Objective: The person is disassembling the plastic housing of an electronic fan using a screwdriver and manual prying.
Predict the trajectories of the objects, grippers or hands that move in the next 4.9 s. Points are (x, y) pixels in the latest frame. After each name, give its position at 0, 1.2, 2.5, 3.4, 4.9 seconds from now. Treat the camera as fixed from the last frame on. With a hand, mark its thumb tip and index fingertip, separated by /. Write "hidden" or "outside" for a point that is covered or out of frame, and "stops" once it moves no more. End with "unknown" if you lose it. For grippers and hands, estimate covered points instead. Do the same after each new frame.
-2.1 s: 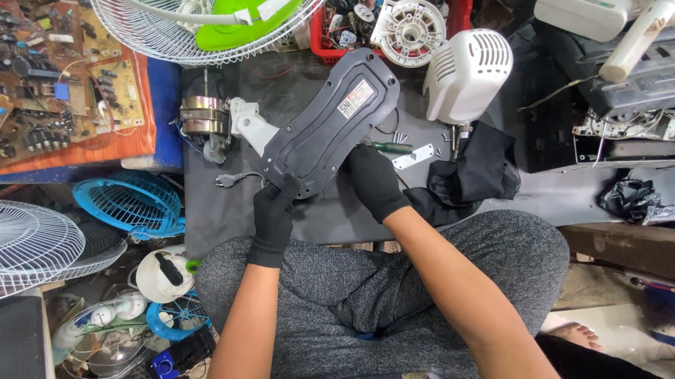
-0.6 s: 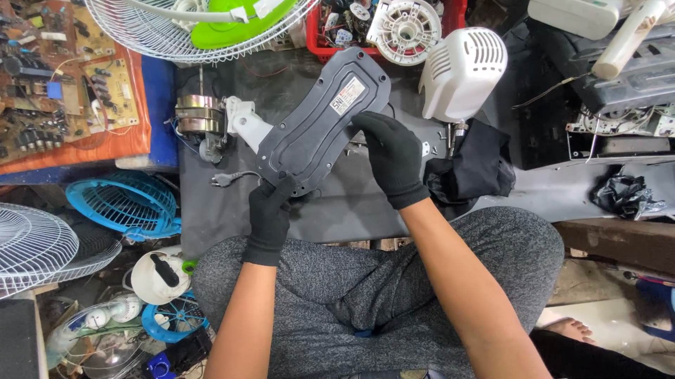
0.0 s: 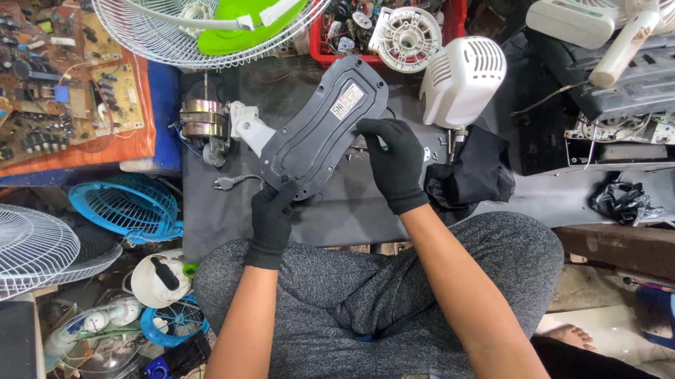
dark gray plastic cover plate with label: (325, 128) (327, 127) (323, 123) (337, 136) (350, 155)
left hand: (297, 178)/(295, 186) (299, 180)/(295, 182) (291, 177)/(291, 179) (294, 188)/(293, 183) (305, 196)/(304, 194)
right hand: (364, 129)/(358, 128) (363, 126)/(386, 95) (352, 159)/(350, 155) (375, 134)/(383, 132) (356, 122)/(358, 119)

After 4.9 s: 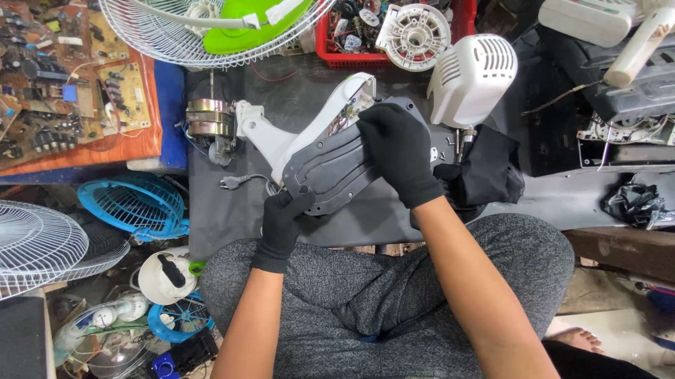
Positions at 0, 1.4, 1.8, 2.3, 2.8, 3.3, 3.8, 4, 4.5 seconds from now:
dark gray plastic cover plate with label: (353, 156) (337, 135) (327, 128) (299, 116) (267, 149) (268, 166) (279, 165) (278, 165) (273, 163)
left hand: (308, 197)/(308, 194) (287, 193)/(291, 188) (268, 186)/(262, 177) (307, 164)/(317, 155) (289, 163)/(289, 172) (288, 187)/(288, 187) (296, 188)/(295, 195) stops
right hand: (360, 123)/(362, 120) (420, 94)/(426, 79) (399, 113)/(403, 108) (371, 146)/(371, 143) (377, 136)/(379, 125) (367, 145)/(363, 142) (363, 148)/(369, 152) (363, 147)/(367, 149) (356, 151)/(363, 148)

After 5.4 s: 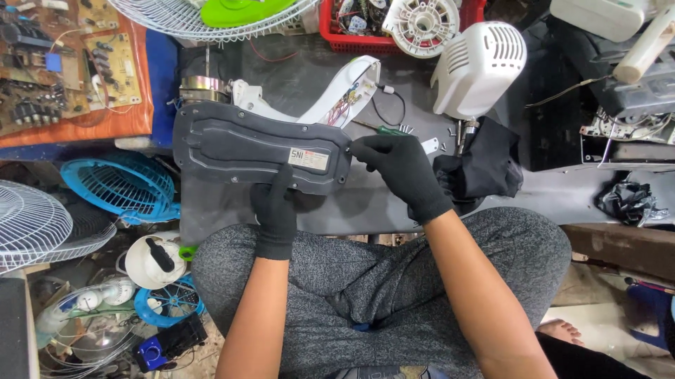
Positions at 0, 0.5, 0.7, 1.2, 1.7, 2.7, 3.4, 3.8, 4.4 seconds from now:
dark gray plastic cover plate with label: (263, 147) (260, 149) (260, 148) (245, 152) (249, 153) (251, 152) (246, 156) (217, 154) (226, 156)
left hand: (286, 165)/(283, 166) (284, 164)/(284, 170) (282, 167)/(283, 173) (271, 169)/(274, 174) (276, 169)/(277, 177) (272, 168)/(280, 184) (270, 161)/(282, 187) (245, 167)/(252, 169) (255, 169)/(263, 171)
right hand: (351, 148)/(355, 144) (345, 152)/(356, 142) (343, 147)/(349, 141) (352, 145)/(345, 135) (350, 153)/(351, 149) (334, 170)/(338, 164) (337, 169)/(341, 165) (349, 193)/(354, 184) (352, 201)/(351, 192)

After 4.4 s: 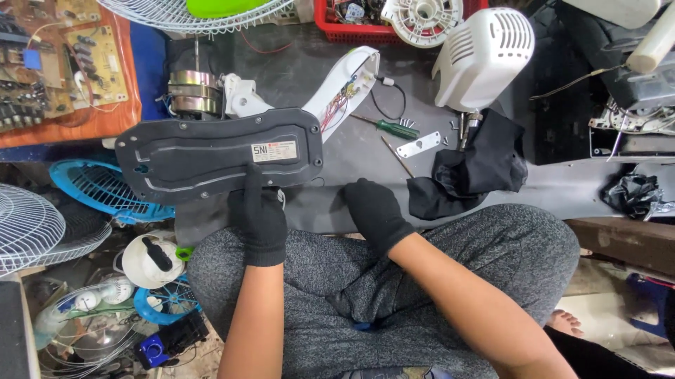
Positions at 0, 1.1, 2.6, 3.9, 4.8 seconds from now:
dark gray plastic cover plate with label: (219, 156) (237, 155) (234, 159) (283, 150) (350, 127)
left hand: (249, 169)/(258, 171) (267, 166)/(275, 179) (263, 168)/(278, 189) (317, 177)/(307, 170) (314, 190)/(319, 187)
right hand: (351, 199)/(350, 190) (327, 170)/(335, 161) (326, 153)/(334, 143) (375, 131)/(375, 121) (451, 124)/(450, 118)

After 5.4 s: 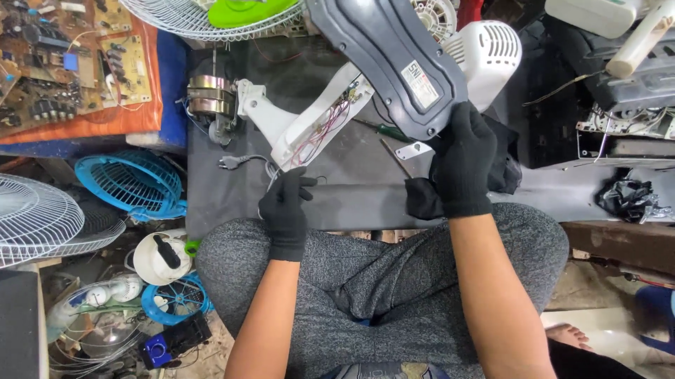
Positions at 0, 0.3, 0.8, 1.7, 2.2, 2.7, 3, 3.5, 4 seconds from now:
dark gray plastic cover plate with label: (386, 44) (391, 39) (386, 55) (411, 38) (404, 36) (405, 20) (401, 9) stops
left hand: (295, 173)/(307, 171) (296, 174)/(307, 172) (309, 177)/(319, 175) (326, 179)/(332, 178) (335, 179)/(338, 180) (341, 183)/(339, 184) (341, 185)/(338, 185) (344, 188)/(341, 190) (346, 188)/(342, 187)
right hand: (460, 104)/(454, 98) (447, 100)/(447, 88) (413, 145)/(409, 141) (418, 113)/(420, 101) (415, 104)/(413, 96) (418, 88)/(423, 79) (419, 83)/(422, 75) (415, 64)/(423, 54) (406, 108)/(402, 97)

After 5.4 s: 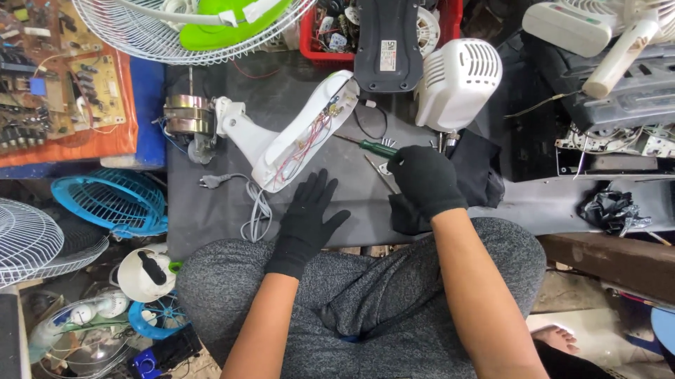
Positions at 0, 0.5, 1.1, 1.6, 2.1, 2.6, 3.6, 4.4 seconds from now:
green-handled screwdriver: (366, 144) (366, 144) (366, 144) (370, 140) (370, 140) (340, 163) stops
left hand: (349, 212)/(337, 177) (347, 211)/(340, 178) (346, 209)/(340, 178) (344, 208)/(340, 178) (336, 203)/(341, 182) (287, 182)/(280, 174) (282, 173)/(274, 173) (282, 174)/(269, 163)
right hand: (394, 163)/(395, 161) (390, 170)/(392, 169) (388, 156)/(390, 144) (395, 152)/(396, 140) (395, 158)/(390, 144) (361, 163)/(367, 172) (349, 166)/(369, 187) (350, 162)/(366, 189)

